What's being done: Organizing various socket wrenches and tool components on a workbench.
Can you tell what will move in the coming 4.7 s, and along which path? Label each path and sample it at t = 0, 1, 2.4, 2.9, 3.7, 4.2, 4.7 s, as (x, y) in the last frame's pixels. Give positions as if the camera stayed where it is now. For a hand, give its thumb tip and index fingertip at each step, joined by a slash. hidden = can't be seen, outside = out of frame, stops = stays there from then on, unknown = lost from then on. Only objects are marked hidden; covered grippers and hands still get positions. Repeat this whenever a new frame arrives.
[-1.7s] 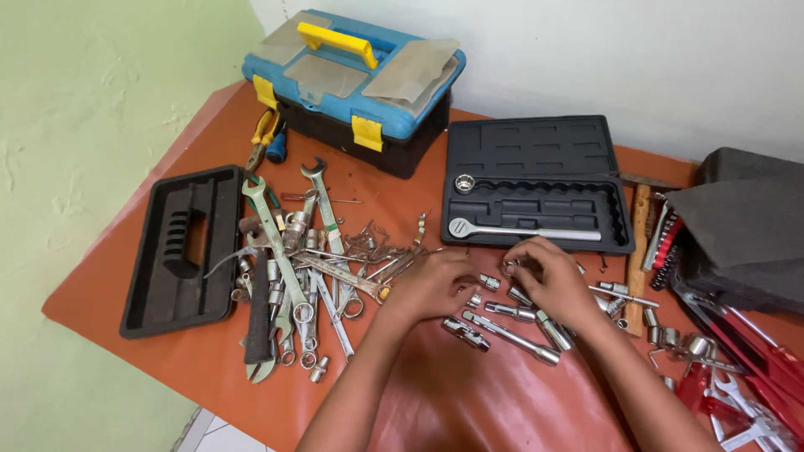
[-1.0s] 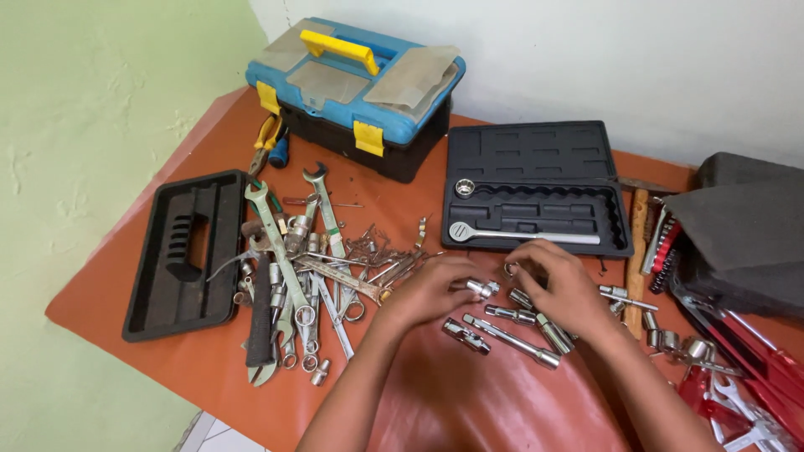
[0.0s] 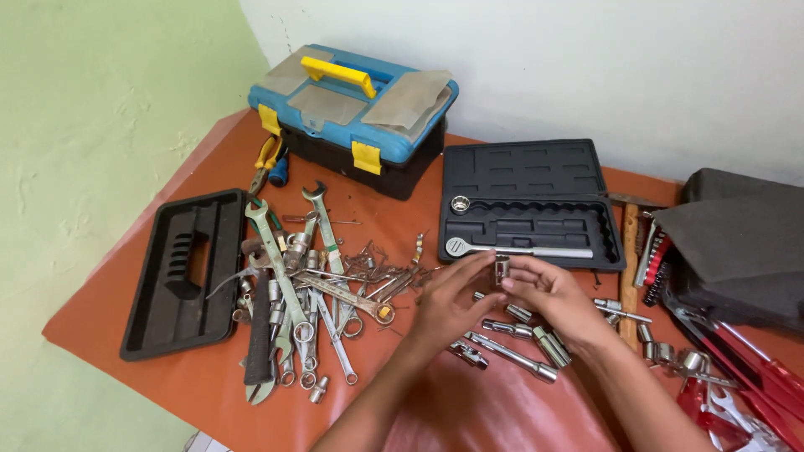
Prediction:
chrome socket: (501, 270) (479, 306) stops
large chrome socket: hidden hidden (565, 335) (555, 334) (529, 312) (525, 316) (518, 332)
left hand: (500, 296)/(492, 252) (455, 358)/(465, 334) (556, 365)/(551, 324) (545, 355)/(549, 318) (527, 327)/(520, 288) (517, 325)/(519, 287) (529, 350)/(523, 293)
right hand: (507, 282)/(496, 267) (486, 318)/(478, 296) (575, 355)/(556, 308) (566, 344)/(548, 316) (555, 321)/(542, 314) (547, 334)/(537, 310) (541, 349)/(535, 320)

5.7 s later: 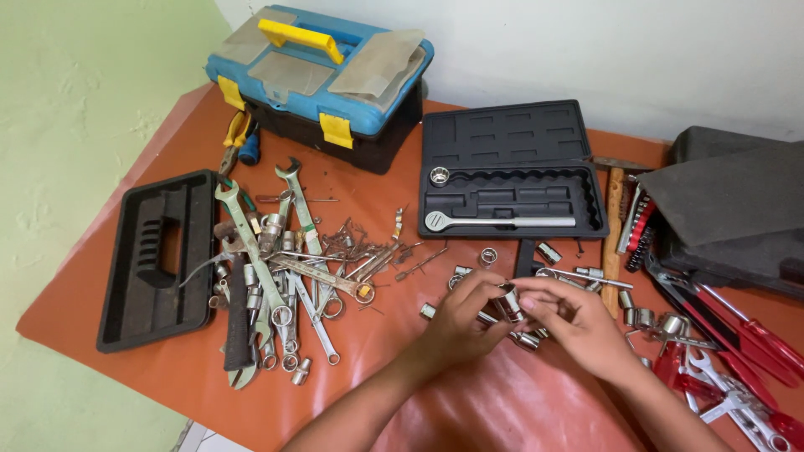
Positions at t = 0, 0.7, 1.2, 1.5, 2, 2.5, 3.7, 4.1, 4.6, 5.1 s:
large chrome socket: (507, 304) (516, 299) (527, 280) (540, 272) (537, 211) (468, 168) (461, 173) stops
left hand: (509, 319)/(501, 294) (507, 315)/(503, 283) (510, 304)/(506, 277) (489, 282)/(480, 260) (458, 248)/(457, 220) (447, 245)/(460, 220) (529, 344)/(541, 314) (530, 342)/(533, 288) (533, 344)/(537, 288) (530, 343)/(530, 307)
right hand: (531, 304)/(515, 285) (527, 304)/(516, 272) (540, 290)/(529, 266) (550, 285)/(549, 254) (541, 226)/(543, 192) (472, 179)/(463, 154) (591, 294)/(582, 280) (585, 322)/(579, 291) (546, 341)/(543, 299) (582, 293)/(581, 277)

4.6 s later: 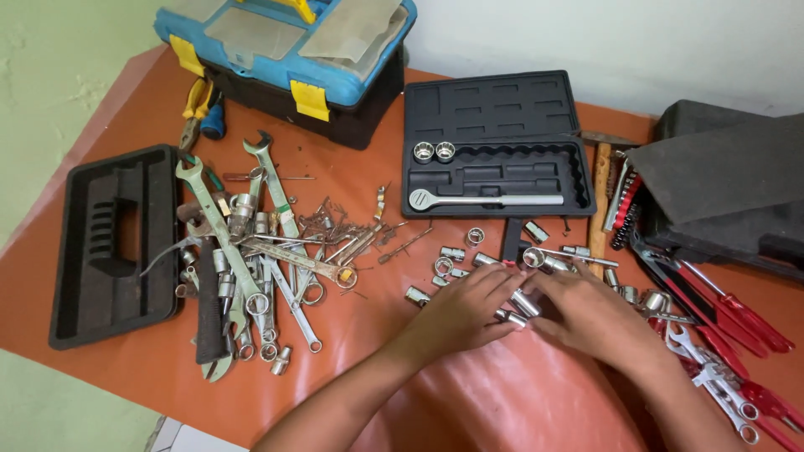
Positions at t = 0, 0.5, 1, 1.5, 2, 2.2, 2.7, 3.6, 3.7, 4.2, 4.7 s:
medium chrome socket: (555, 265) (555, 265) (554, 262) (532, 275) (516, 296) (508, 298) (538, 266) (548, 284) stops
left hand: (519, 331)/(524, 274) (516, 329)/(516, 293) (514, 331)/(520, 296) (523, 316)/(517, 269) (503, 304)/(503, 275) (499, 300)/(503, 276) (474, 274)/(486, 247) (471, 288)/(476, 258) (472, 287)/(473, 262) (474, 291)/(484, 267) (446, 280)/(454, 262)
right hand: (531, 326)/(529, 283) (569, 278)/(567, 260) (550, 274)/(551, 254) (547, 275)/(529, 258) (538, 287)/(524, 278) (531, 295)/(527, 292) (557, 272)/(543, 247) (571, 290)/(562, 257) (580, 292)/(575, 260) (560, 288)/(551, 262) (548, 300)/(538, 279)

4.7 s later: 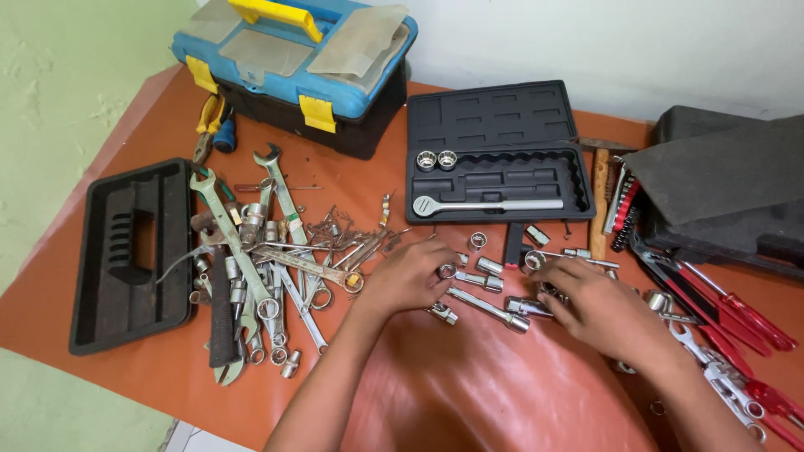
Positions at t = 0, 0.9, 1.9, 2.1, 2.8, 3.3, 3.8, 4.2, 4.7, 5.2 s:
dull steel socket: (626, 361) (626, 361) (592, 335) (521, 300) (493, 260) (500, 278) (536, 280) (534, 291) (551, 287) (546, 299)
left hand: (449, 282)/(457, 265) (510, 328)/(518, 312) (588, 352)/(613, 351) (543, 292)/(549, 290) (477, 251)/(498, 249) (484, 255)/(507, 276) (528, 288)/(529, 297) (532, 298)/(521, 311) (548, 313)/(529, 279) (546, 311)/(546, 307)
right hand: (548, 300)/(538, 280) (575, 306)/(554, 272) (574, 301)/(572, 284) (584, 292)/(578, 274) (569, 284)/(548, 266) (547, 289)/(541, 266) (546, 294)/(537, 266) (548, 292)/(523, 275) (560, 286)/(534, 279) (544, 297)/(538, 297)

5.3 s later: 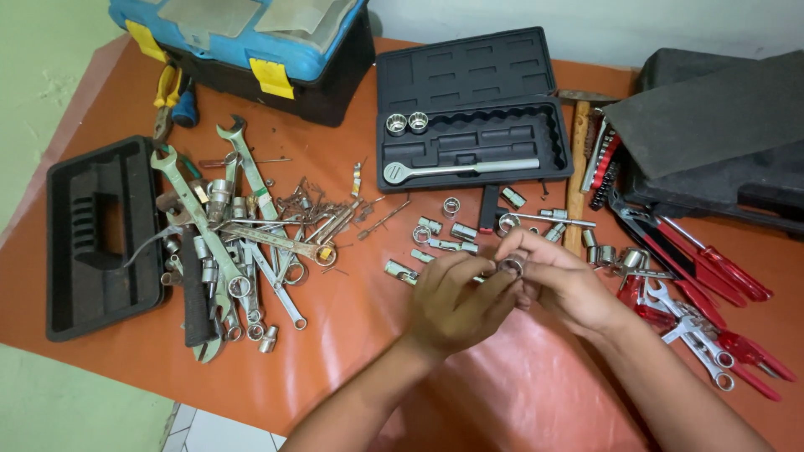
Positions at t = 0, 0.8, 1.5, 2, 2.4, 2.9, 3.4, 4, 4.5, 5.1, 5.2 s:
dull steel socket: (511, 266) (513, 258) (512, 264) (516, 274) (512, 280) (565, 269) (600, 270) (620, 271) hidden hidden hidden
slim steel socket: (599, 299) (599, 299) (599, 299) (599, 299) (599, 299) (599, 299) (599, 299) (614, 304) (563, 243) (573, 263) (575, 265)
left hand: (513, 280)/(508, 271) (505, 272)/(499, 263) (495, 276)/(499, 271) (492, 281)/(498, 274) (490, 284)/(498, 278) (531, 290)/(522, 276) (573, 332)/(587, 307) (595, 310)/(604, 305) (545, 215)/(574, 244) (549, 224)/(585, 248) (549, 227)/(582, 247)
right hand: (517, 262)/(505, 259) (524, 256)/(504, 250) (513, 280)/(492, 249) (516, 290)/(508, 256) (516, 294)/(512, 268) (568, 290)/(548, 260) (618, 284)/(601, 270) (617, 238)/(621, 222) (619, 256)/(600, 226) (591, 285)/(578, 241) (595, 284)/(590, 257)

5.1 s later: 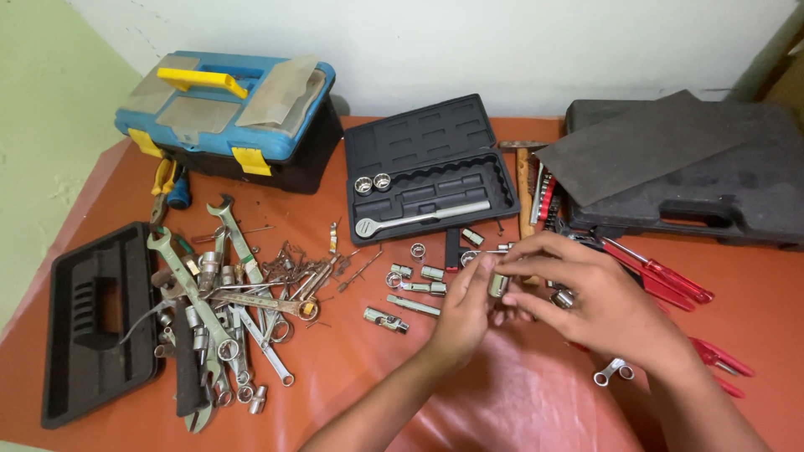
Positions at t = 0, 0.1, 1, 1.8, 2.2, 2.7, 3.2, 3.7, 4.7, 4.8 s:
slim steel socket: (499, 285) (499, 286) (511, 303) (512, 310) (530, 304) (524, 303) (521, 299) (524, 277) (535, 332) (535, 332)
left hand: (482, 256)/(517, 274) (480, 258)/(513, 272) (514, 320)/(487, 292) (532, 324)/(511, 300) (528, 319)/(528, 287) (520, 315)/(508, 298) (524, 314)/(502, 299) (504, 295)/(503, 243) (480, 295)/(485, 284) (481, 292)/(485, 277)
right hand: (514, 301)/(498, 266) (515, 300)/(509, 277) (537, 315)/(536, 286) (519, 326)/(514, 289) (532, 310)/(530, 282) (534, 310)/(537, 281) (532, 313)/(532, 281) (537, 293)/(522, 264) (529, 289)/(528, 265) (510, 287)/(517, 271)

